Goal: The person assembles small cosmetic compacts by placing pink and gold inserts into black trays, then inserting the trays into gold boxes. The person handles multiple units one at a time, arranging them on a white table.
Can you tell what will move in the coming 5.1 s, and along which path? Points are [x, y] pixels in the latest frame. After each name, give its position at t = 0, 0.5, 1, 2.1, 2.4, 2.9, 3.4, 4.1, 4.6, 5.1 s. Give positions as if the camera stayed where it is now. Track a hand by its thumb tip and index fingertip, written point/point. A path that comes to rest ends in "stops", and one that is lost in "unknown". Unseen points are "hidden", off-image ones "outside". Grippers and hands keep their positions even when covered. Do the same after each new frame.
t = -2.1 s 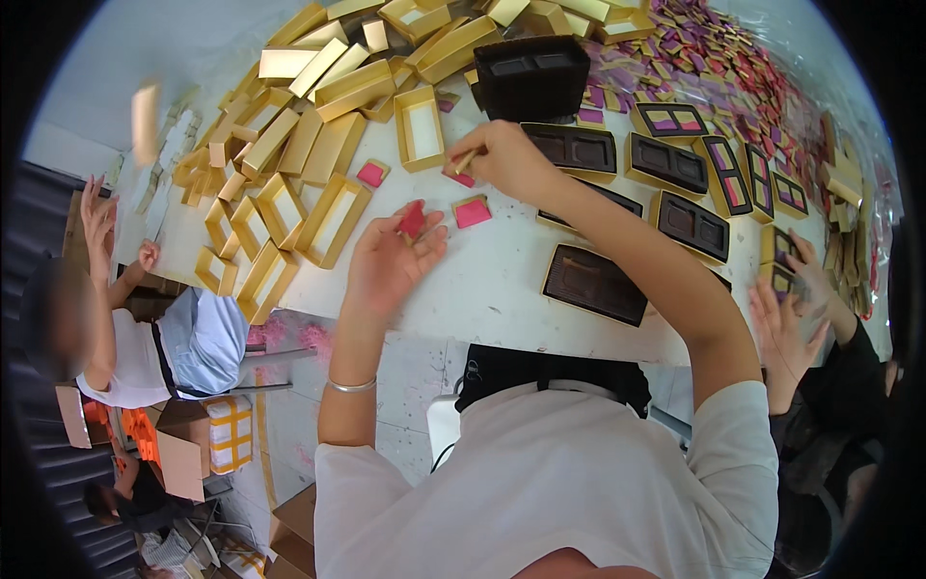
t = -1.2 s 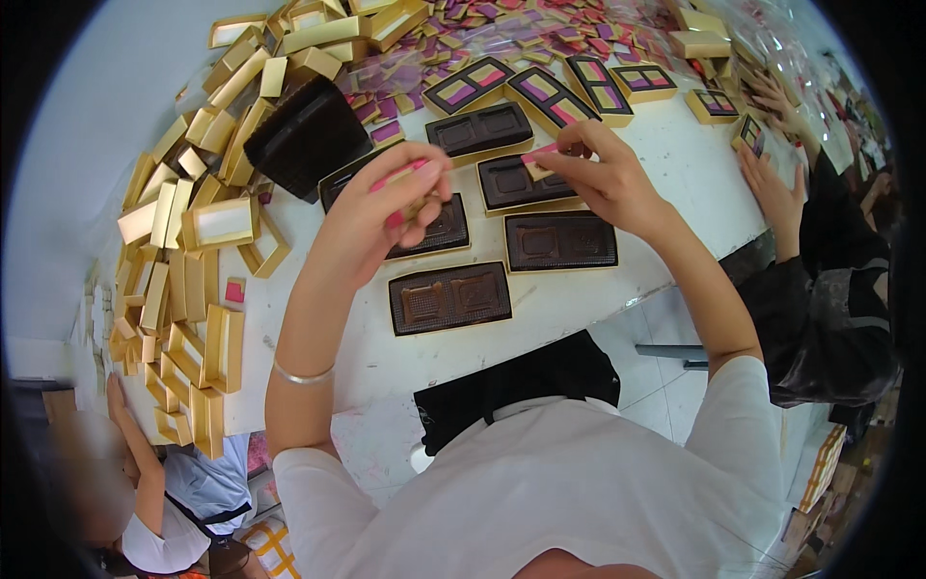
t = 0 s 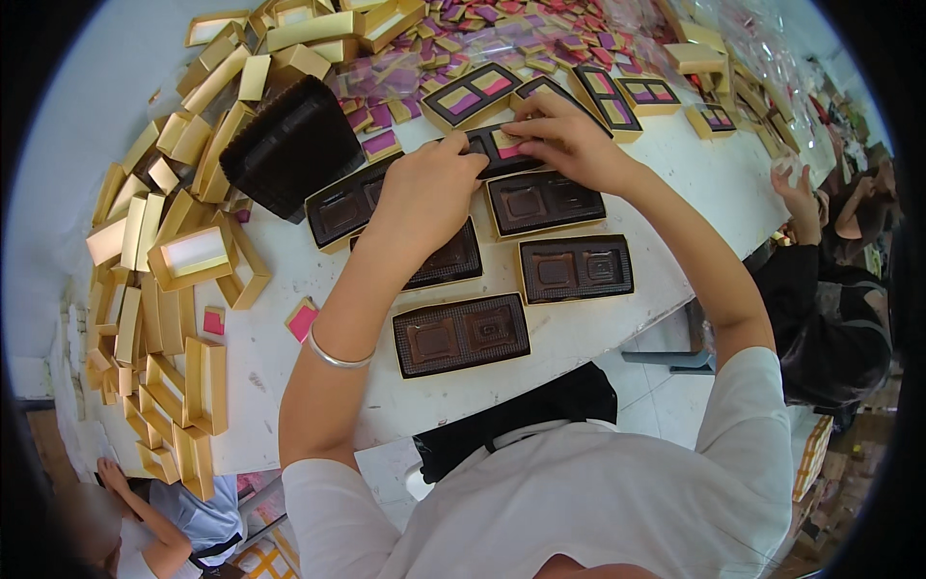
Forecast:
pink and gold square insert: hidden hidden hidden [516, 206] [586, 194] [559, 196] [564, 196] stops
pink and gold square insert: hidden hidden hidden hidden [481, 163] [516, 225] [538, 207] [572, 266] [601, 261] [601, 262]
left hand: [473, 183]/[478, 165] [479, 176]/[483, 156] [461, 166]/[464, 142] [483, 143]/[536, 154] [508, 160]/[517, 160] [531, 217]/[534, 215] [524, 150]/[579, 169] [580, 236]/[577, 168] [558, 219]/[560, 202] [269, 299]/[254, 266]
right hand: [523, 147]/[507, 131] [530, 147]/[519, 129] [525, 148]/[517, 138] [519, 242]/[517, 190] [594, 214]/[577, 188] [569, 211]/[554, 206] [545, 256]/[552, 203] [566, 298]/[585, 249] [598, 283]/[614, 268] [594, 260]/[597, 259]

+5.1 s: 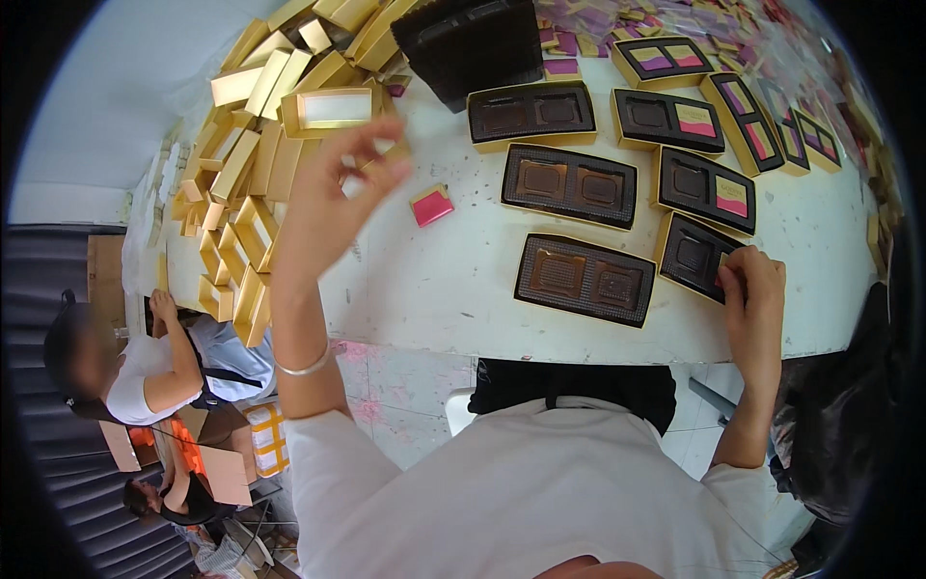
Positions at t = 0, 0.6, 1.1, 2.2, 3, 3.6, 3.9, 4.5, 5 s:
pink and gold square insert: [431, 206] [507, 180] [591, 116] [558, 109] stops
pink and gold square insert: [335, 178] [335, 178] [335, 178] hidden [606, 193] [590, 191] [602, 185] stops
clear plastic sheet: hidden hidden hidden hidden hidden [800, 75] [761, 31] outside outside
left hand: [411, 169]/[403, 133] [494, 147]/[507, 159] [574, 107]/[571, 105] [325, 158]/[322, 156] [552, 229]/[544, 150] [557, 262]/[560, 187] [333, 29]/outside unknown
right hand: [726, 270]/[730, 270] [695, 283]/[698, 243] [618, 142]/[608, 110] [617, 101]/[619, 93] [611, 211]/[606, 187] [593, 173]/[587, 167] [789, 68]/[794, 62] outside [769, 90]/[771, 61]

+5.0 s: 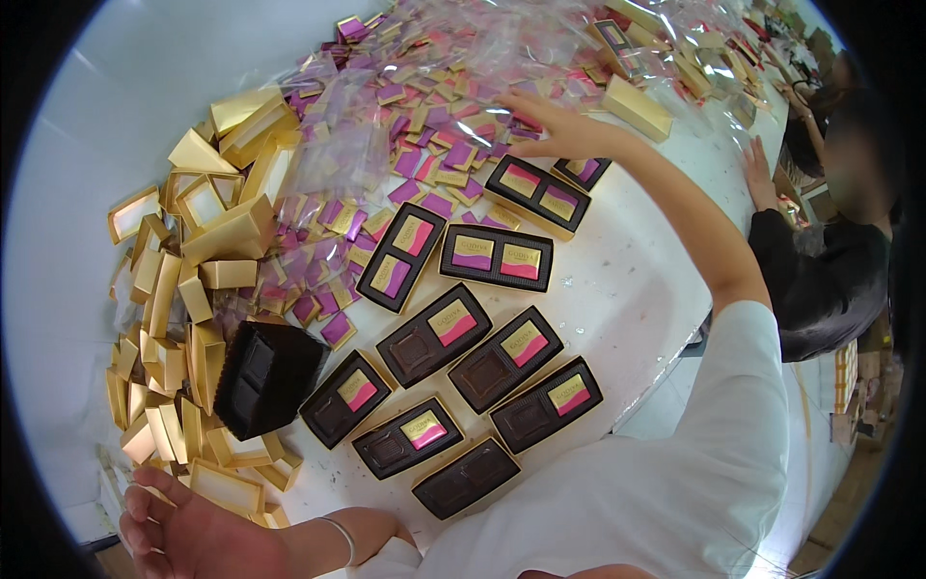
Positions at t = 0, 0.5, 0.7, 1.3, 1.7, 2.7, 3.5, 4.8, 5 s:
pink and gold square insert: hidden hidden hidden hidden hidden hidden [474, 512] [472, 464] [475, 470]
handful of pink and gold inserts: hidden hidden hidden hidden hidden [522, 55] [449, 501] [394, 536] [385, 516]
clear plastic sheet: [336, 159] [336, 159] [336, 159] [360, 148] [340, 169] stops
left hand: outside/[151, 578] outside/[147, 564] [145, 563]/[146, 544] outside/[152, 551] outside/[156, 559] [189, 565]/[198, 543] [417, 476]/[452, 465] [369, 522]/[383, 516] [365, 504]/[376, 494]
right hand: [514, 147]/[502, 103] [442, 84]/[442, 54] [481, 74]/[478, 44] [466, 114]/[480, 103] [444, 100]/[436, 81] [499, 34]/[500, 38] [497, 506]/[470, 500] [486, 456]/[483, 461] [488, 465]/[473, 457]

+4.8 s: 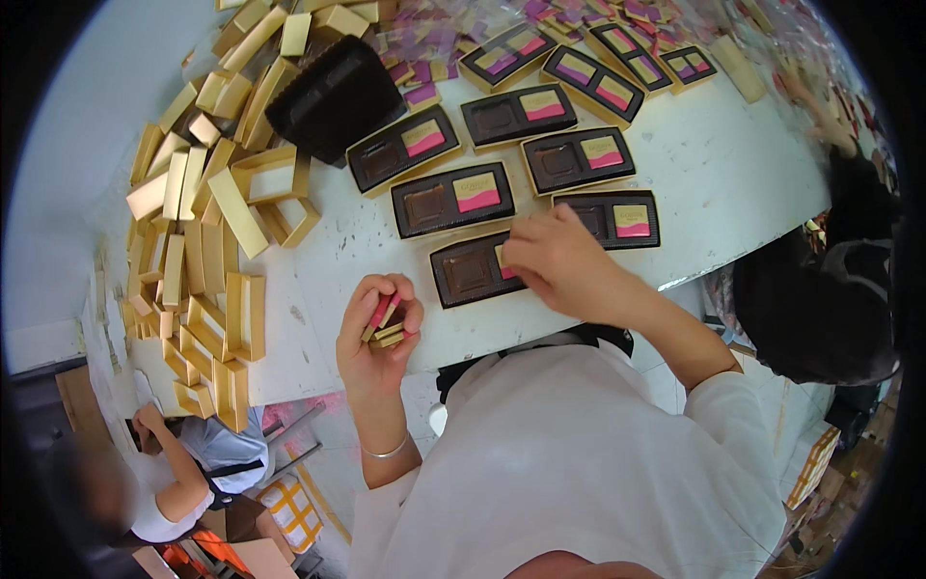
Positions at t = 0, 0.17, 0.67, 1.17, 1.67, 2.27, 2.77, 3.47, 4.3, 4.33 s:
pink and gold square insert: [508, 261] [513, 259] [548, 250] stops
handful of pink and gold inserts: [383, 321] [382, 303] [336, 280] [344, 280] [316, 294] [259, 291] [373, 278] [304, 285] hidden hidden
open gold box: [269, 177] [269, 177] [269, 177] [269, 177] [269, 177] [276, 264] [392, 310] [407, 320] stops
open gold box: [289, 220] [289, 220] [289, 220] [289, 220] [289, 220] [248, 242] [307, 226] [348, 247] [354, 268] [355, 267]
black two-slot tray: hidden hidden hidden hidden hidden hidden hidden [316, 37] [353, 245] [353, 244]
left hand: [364, 294]/[384, 288] [366, 280]/[384, 271] [333, 257]/[337, 251] [348, 257]/[348, 256] [322, 272]/[317, 269] [274, 274]/[270, 274] [362, 256]/[355, 216] [331, 280]/[305, 239] [339, 289]/[319, 236] [339, 289]/[319, 236]
right hand: [520, 271]/[519, 267] [522, 276]/[513, 250] [611, 85]/[603, 61] [428, 27]/[407, 8] [325, 139]/[321, 125] [337, 278]/[349, 272] [453, 315]/[449, 305] [317, 69]/[323, 57] [392, 255]/[366, 242] [394, 246]/[367, 238]

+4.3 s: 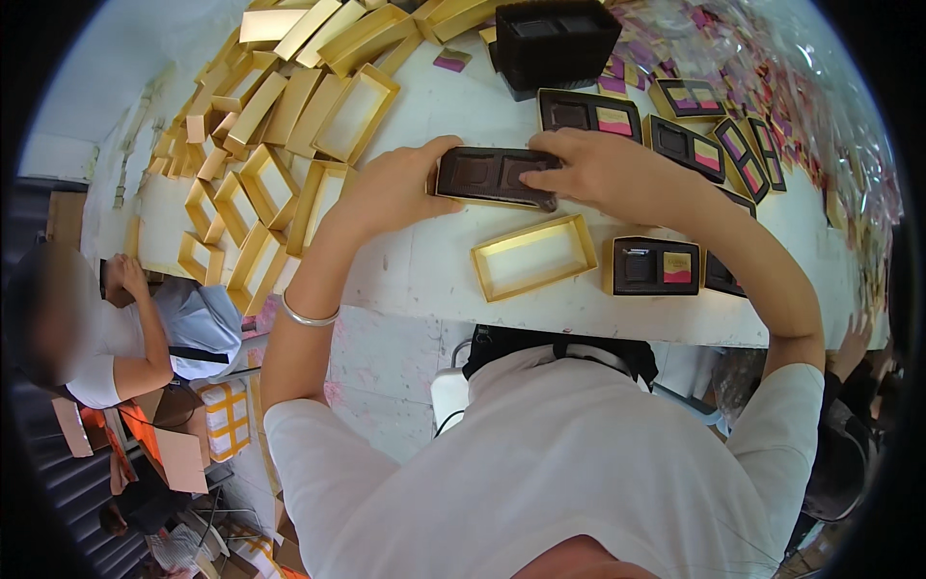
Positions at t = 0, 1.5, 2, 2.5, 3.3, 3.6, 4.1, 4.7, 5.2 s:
pink and gold square insert: [745, 273] [745, 273] hidden hidden hidden [788, 298] [809, 262] stops
pink and gold square insert: hidden [480, 208] [499, 223] [504, 172] [494, 173] stops
handful of pink and gold inserts: hidden [455, 237] [443, 242] [395, 223] [345, 204] [355, 210] hidden hidden hidden
open gold box: [496, 195] hidden hidden [474, 191] [475, 181] stops
black two-slot tray: [499, 174] [473, 158] [473, 158] [481, 169] [470, 168] stops
gold box with black tray: [723, 275] [723, 275] hidden hidden [807, 262] [760, 286] [715, 267] [720, 263] [785, 246]
purple and gold square insert: hidden hidden hidden [747, 154] [747, 154] [747, 154] [751, 155] [731, 257] [788, 243]
left hand: [454, 210]/[456, 149] [464, 158]/[499, 165] [485, 201]/[499, 179] [439, 205]/[427, 136] [366, 198]/[359, 178] [371, 202]/[361, 189] [376, 200]/[363, 192] [367, 200]/[359, 199] [371, 200]/[362, 201]
right hand: [555, 195]/[530, 174] [510, 217]/[494, 195] [518, 243]/[496, 214] [517, 199]/[517, 189] [793, 257]/[814, 245] [726, 305]/[757, 279] [746, 170]/[748, 151] [722, 275]/[727, 259] [780, 234]/[785, 229]

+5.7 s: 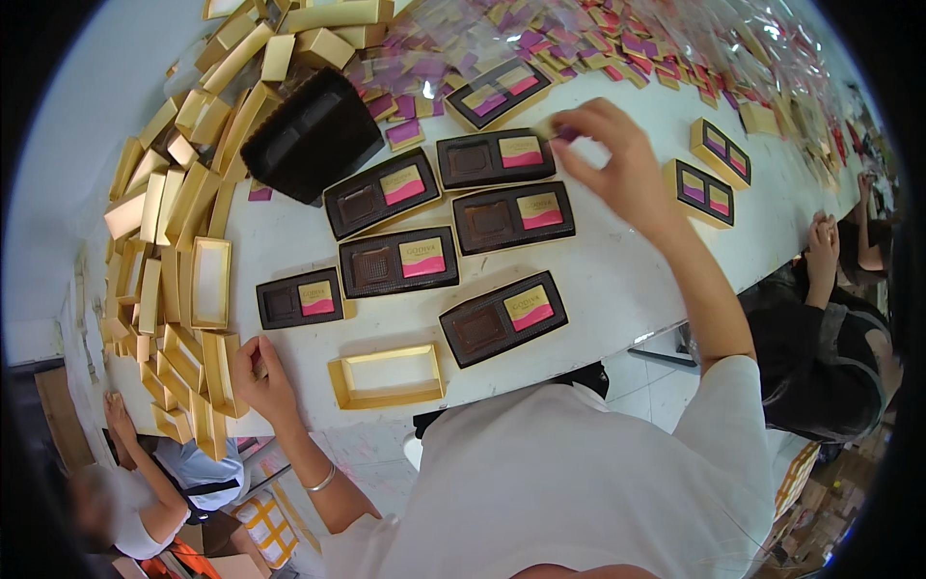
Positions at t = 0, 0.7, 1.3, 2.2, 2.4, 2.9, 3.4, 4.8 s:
gold box with black tray: [495, 158] [505, 156] [731, 161] stops
gold box with filled black tray: [498, 93] [498, 93] [523, 93] [674, 148] stops
purple and gold square insert: [564, 132] [472, 159] [626, 106] hidden hidden hidden hidden hidden
purple and gold square insert: hidden hidden hidden hidden hidden hidden [542, 218] [491, 216]
right hand: [553, 145]/[553, 122] [469, 167]/[475, 162] [545, 133]/[526, 103] [584, 63]/[588, 55] [581, 60]/[583, 51] [591, 41]/[602, 45] [548, 204]/[542, 206] [588, 107]/[591, 93]

